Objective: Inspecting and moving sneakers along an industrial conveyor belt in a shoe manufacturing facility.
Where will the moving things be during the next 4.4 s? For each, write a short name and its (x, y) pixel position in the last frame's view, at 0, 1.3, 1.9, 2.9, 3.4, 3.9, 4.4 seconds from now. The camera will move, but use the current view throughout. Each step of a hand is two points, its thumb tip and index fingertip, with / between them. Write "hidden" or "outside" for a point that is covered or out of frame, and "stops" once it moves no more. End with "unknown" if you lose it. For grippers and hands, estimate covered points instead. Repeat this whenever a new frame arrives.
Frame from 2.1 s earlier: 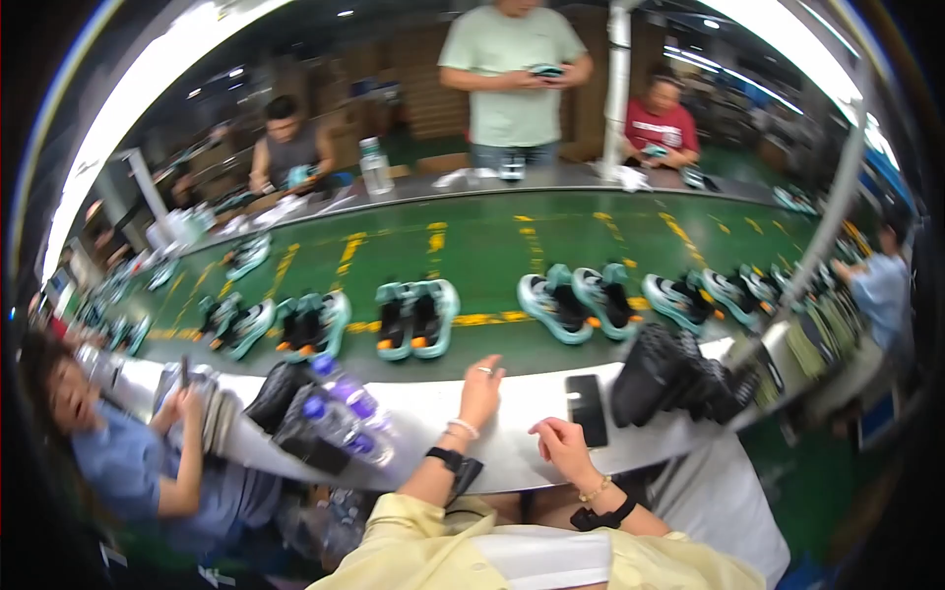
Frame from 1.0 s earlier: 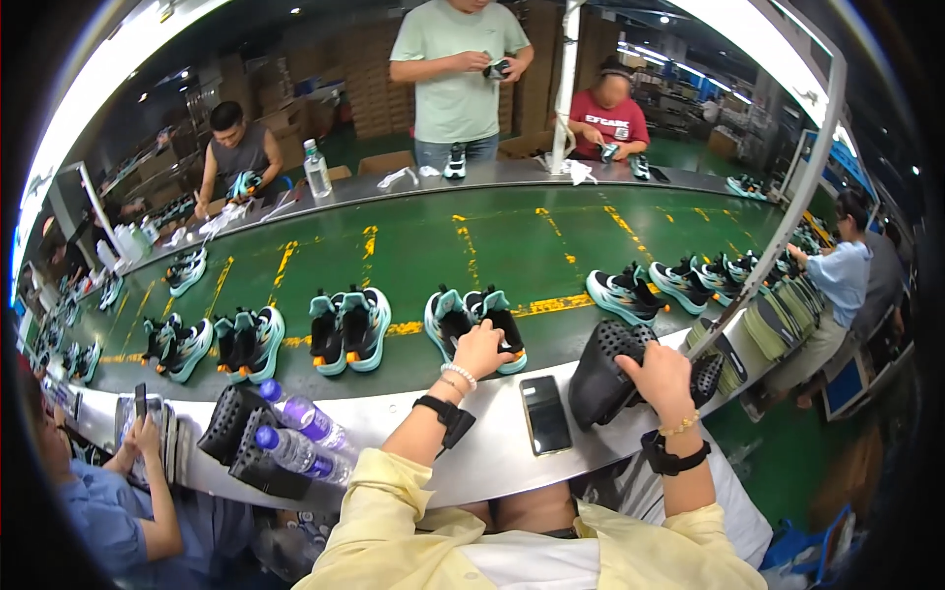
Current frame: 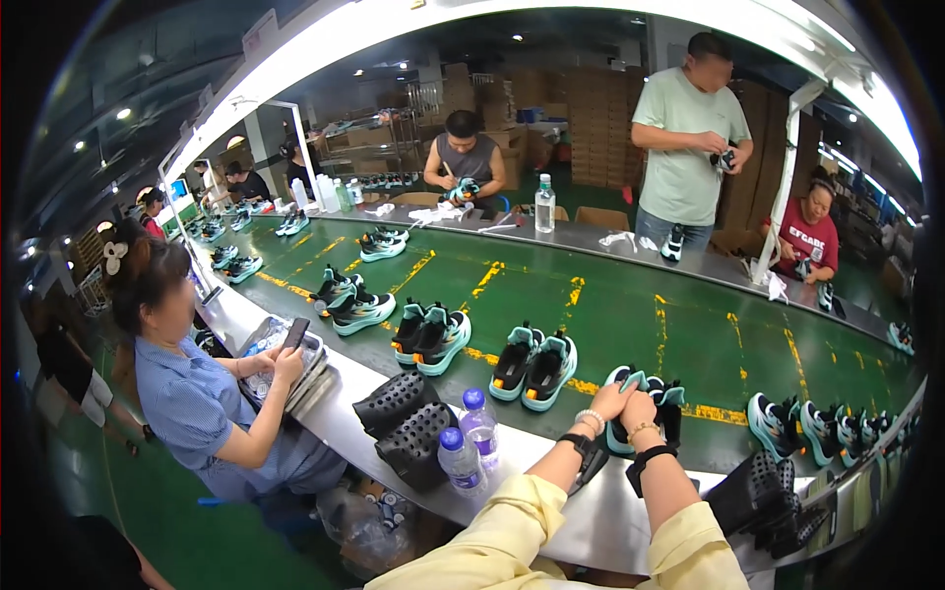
black and mint sneaker: (664, 413) (664, 413) (664, 413) (664, 413) (664, 413) (654, 412) (645, 405)
black perforated shoe insert: (743, 493) (743, 493) (743, 493) (773, 486) (857, 473) (666, 403) hidden
left hand: (638, 382)/(625, 387) (621, 407)/(618, 377) (623, 405)/(617, 378) (624, 395)/(632, 380) (623, 393)/(632, 379) (656, 447)/(640, 422) (639, 442)/(630, 433)
right hand: (625, 398)/(628, 404) (616, 425)/(620, 424) (838, 476)/(846, 465) (793, 508)/(811, 501) (846, 498)/(858, 489) (672, 416)/(693, 410) (635, 405)/(639, 403)

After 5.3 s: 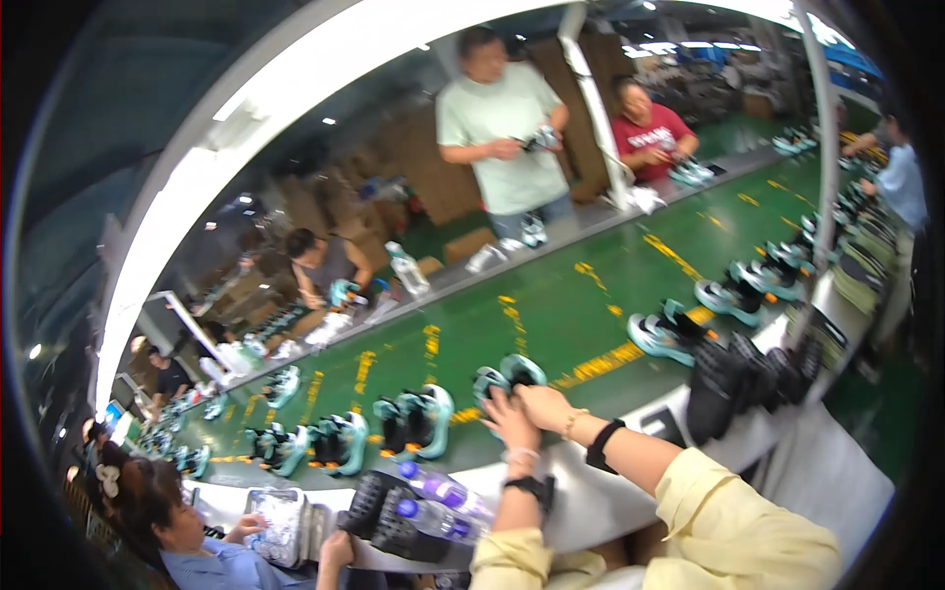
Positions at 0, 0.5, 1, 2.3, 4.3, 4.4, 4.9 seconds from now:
black and mint sneaker: (667, 335) (667, 335) (667, 335) (667, 335) (663, 337) (663, 340) (631, 340)
left hand: (538, 408)/(517, 387) (587, 431)/(580, 427) (585, 422)/(582, 433) (596, 420)/(591, 428) (694, 324)/(684, 305) (693, 329)/(683, 304) (715, 311)/(727, 283)
right hand: (529, 403)/(530, 398) (625, 473)/(624, 481) (637, 461)/(634, 468) (642, 460)/(642, 462) (661, 474)/(662, 476) stops

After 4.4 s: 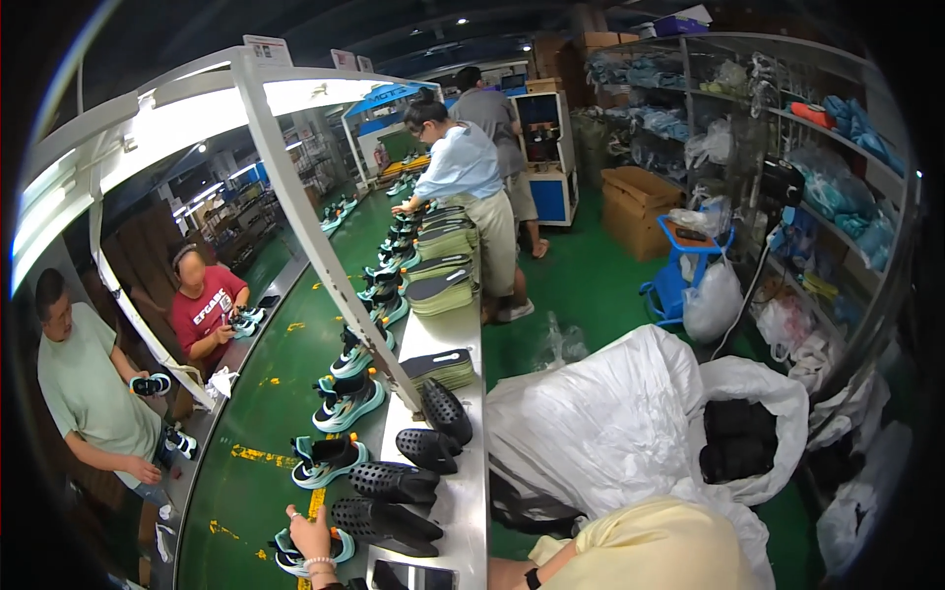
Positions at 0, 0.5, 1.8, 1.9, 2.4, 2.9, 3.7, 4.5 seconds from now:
black and mint sneaker: (312, 549) (316, 519) (316, 519) (316, 519) (316, 519) outside outside outside
black and mint sneaker: (329, 462) (311, 461) (305, 567) (304, 567) (306, 585) outside stops
black perforated shoe insert: (382, 527) (382, 527) (382, 527) (382, 527) (387, 501) (387, 502) (316, 583) outside
left hand: (321, 517)/(293, 506) (322, 484)/(308, 453) (338, 548)/(321, 551) (335, 549)/(319, 549) (319, 561)/(302, 560) (300, 585)/(280, 585) (276, 584)/(282, 588) outside
right hand: outside outside (371, 538)/(375, 533) (332, 487)/(334, 470) (364, 460)/(374, 437) (370, 474)/(376, 441) outside/(296, 569) outside

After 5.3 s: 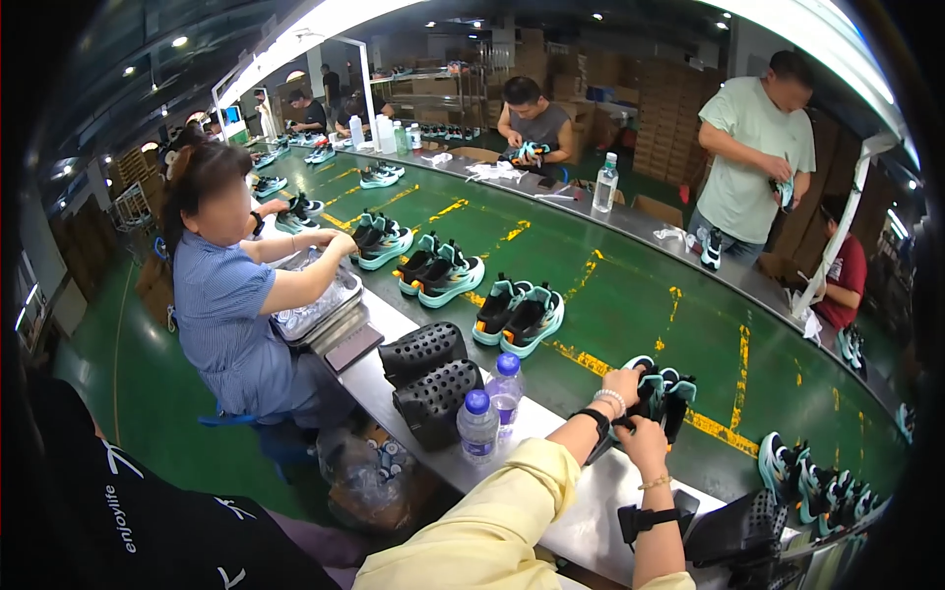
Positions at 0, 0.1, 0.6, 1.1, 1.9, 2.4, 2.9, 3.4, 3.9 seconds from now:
black and mint sneaker: (673, 407) (673, 407) (673, 407) (673, 407) (667, 414) (673, 413) (687, 417) stops
black perforated shoe insert: (734, 530) (734, 530) (734, 530) (734, 530) (775, 544) (775, 544) (790, 549) (724, 437) hidden
left hand: (630, 396)/(636, 365) (625, 391)/(629, 363) (637, 373)/(636, 368) (634, 388)/(633, 357) (653, 441)/(650, 429) (655, 441)/(656, 423) (671, 449)/(667, 436) (672, 454)/(667, 437) (658, 454)/(661, 444)
right hand: (613, 427)/(624, 425) (608, 428)/(619, 426) (783, 501)/(786, 493) (778, 539)/(788, 536) (770, 558)/(792, 551) (778, 550)/(794, 548) (789, 546)/(801, 551) (717, 446)/(729, 449) (676, 412)/(673, 412)

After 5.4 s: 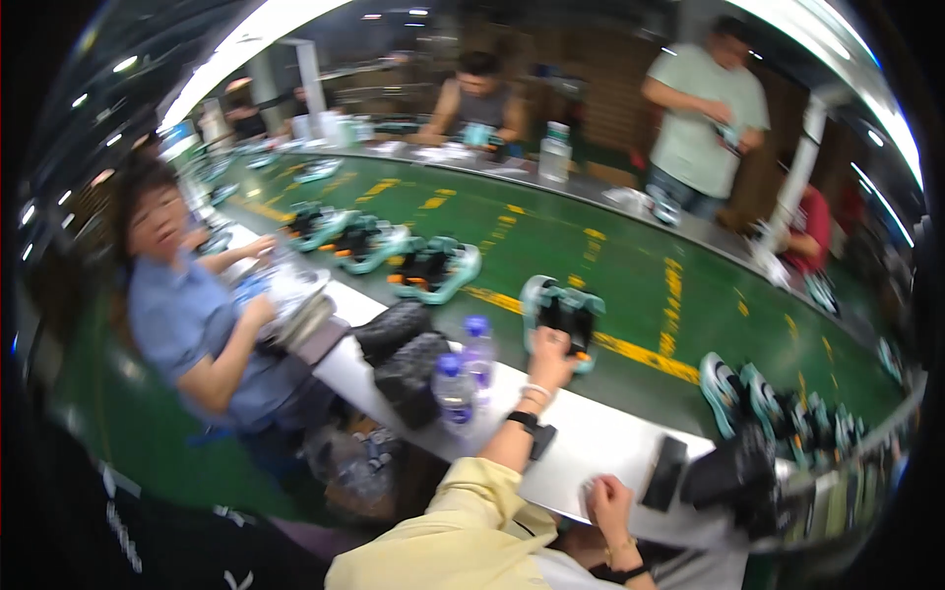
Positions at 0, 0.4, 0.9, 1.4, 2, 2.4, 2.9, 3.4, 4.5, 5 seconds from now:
black and mint sneaker: (542, 313) (567, 316) (562, 316) (537, 310) stops
black and mint sneaker: (723, 392) (723, 392) (723, 392) (723, 392) (723, 392) (723, 392) (723, 392) (723, 392) (639, 370) (637, 370)
black and mint sneaker: (765, 406) (765, 406) (765, 406) (765, 406) (765, 406) (765, 406) (774, 408) (770, 411) (677, 377) (677, 377)
black perforated shoe insert: hidden (736, 470) (736, 470) (736, 470) (736, 470) (736, 470) (736, 470) (736, 470) (747, 475) (800, 405)
left hand: (579, 360)/(568, 347) (579, 355)/(577, 339) (590, 362)/(585, 343) (633, 385)/(633, 382) (621, 427)/(624, 412) (704, 411)/(716, 388) (745, 416)/(766, 389) (758, 434)/(752, 416) (636, 366)/(633, 343) (654, 345)/(643, 334)
right hand: (599, 483)/(594, 486) (603, 482)/(597, 486) (602, 486)/(598, 490) (613, 495)/(605, 501) (610, 496)/(607, 490) (620, 500)/(619, 493) (615, 499)/(615, 493) (619, 502)/(617, 500) (766, 466)/(784, 477) (788, 423)/(801, 433)

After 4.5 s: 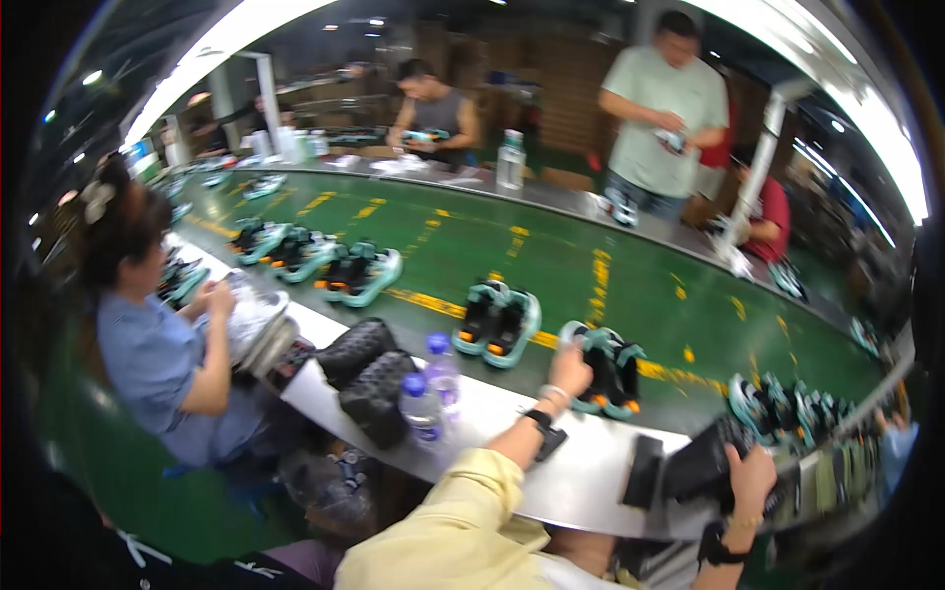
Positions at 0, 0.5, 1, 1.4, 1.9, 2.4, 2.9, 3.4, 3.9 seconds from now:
black and mint sneaker: (582, 366) (579, 366) (572, 367) (568, 365) (565, 356) (572, 352) (563, 361) (583, 358) (577, 356)
black and mint sneaker: (620, 378) (620, 378) (620, 378) (620, 378) (620, 378) (620, 378) (620, 378) (620, 378) (603, 367)
black perforated shoe insert: (709, 459) (754, 385) (578, 373) (577, 367) (577, 358) hidden hidden hidden hidden
left hand: (578, 363)/(572, 340) (594, 340)/(583, 330) (588, 334)/(571, 342) (582, 338)/(565, 344) (583, 360)/(572, 328) (572, 366)/(564, 331) (572, 369)/(561, 337) (598, 344)/(592, 327) (601, 356)/(602, 337)
right hand: (727, 448)/(748, 456) (742, 404)/(759, 412) (574, 362)/(592, 358) (566, 355)/(570, 361) (568, 380)/(574, 381) (570, 401)/(575, 383) (606, 419)/(611, 396) (773, 460)/(777, 454) (749, 478)/(769, 462)

